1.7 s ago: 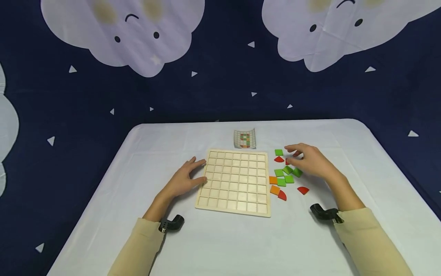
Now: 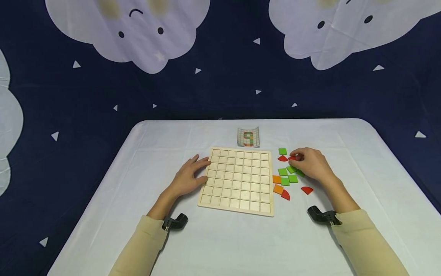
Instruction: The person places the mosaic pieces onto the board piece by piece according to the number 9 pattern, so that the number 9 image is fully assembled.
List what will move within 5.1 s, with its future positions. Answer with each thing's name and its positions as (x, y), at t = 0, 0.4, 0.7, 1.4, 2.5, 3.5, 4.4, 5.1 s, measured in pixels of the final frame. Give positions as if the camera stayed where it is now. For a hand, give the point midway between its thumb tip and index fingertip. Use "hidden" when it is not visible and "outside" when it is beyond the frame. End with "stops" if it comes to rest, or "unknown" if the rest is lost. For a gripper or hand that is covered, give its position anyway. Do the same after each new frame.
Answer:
red quarter-circle mosaic piece: (292, 159) (293, 158) (293, 159) (292, 158) (287, 156) (274, 153) (262, 152) (256, 154)
right hand: (291, 159) (293, 159) (293, 159) (292, 159) (287, 157) (273, 153) (261, 153) (255, 154)

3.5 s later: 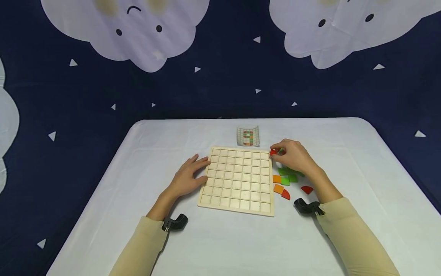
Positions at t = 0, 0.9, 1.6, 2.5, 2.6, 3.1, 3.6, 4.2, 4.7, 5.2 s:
red quarter-circle mosaic piece: (274, 153) (262, 151) (256, 153) (250, 155) (249, 155) (247, 158) (247, 159) stops
right hand: (273, 153) (261, 152) (255, 154) (248, 157) (247, 156) (245, 159) (246, 161) (246, 161) (246, 161) (252, 158)

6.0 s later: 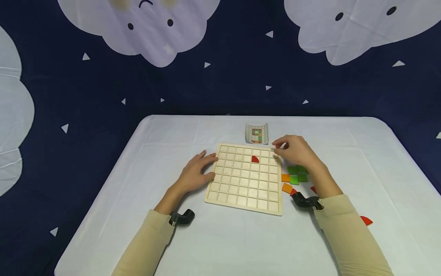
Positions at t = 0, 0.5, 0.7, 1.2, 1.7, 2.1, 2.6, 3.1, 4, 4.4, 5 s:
green square mosaic piece: (292, 149) (292, 149) (292, 149) (292, 149) (292, 149) (290, 148) (287, 149) (281, 149) (275, 151) (273, 152) (267, 153)
right hand: (275, 148) (288, 145) (291, 146) (295, 149) (294, 149) (293, 148) (290, 148) (284, 148) (277, 151) (275, 151) (269, 152)

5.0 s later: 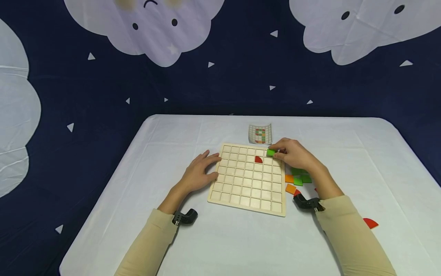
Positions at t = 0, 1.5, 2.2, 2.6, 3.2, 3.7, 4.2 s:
green square mosaic piece: (271, 153) (258, 154) (251, 155) stops
right hand: (272, 152) (258, 154) (252, 155) (251, 157) stops

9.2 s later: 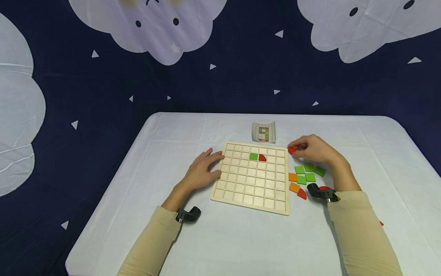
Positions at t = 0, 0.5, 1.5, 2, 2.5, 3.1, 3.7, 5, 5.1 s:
red quarter-circle mosaic piece: (292, 150) (290, 149) (276, 147) (269, 148) (264, 150) (259, 151) (255, 152) (250, 156) (249, 156)
right hand: (291, 151) (289, 151) (275, 149) (268, 149) (262, 150) (257, 152) (253, 154) (250, 155) (249, 156)

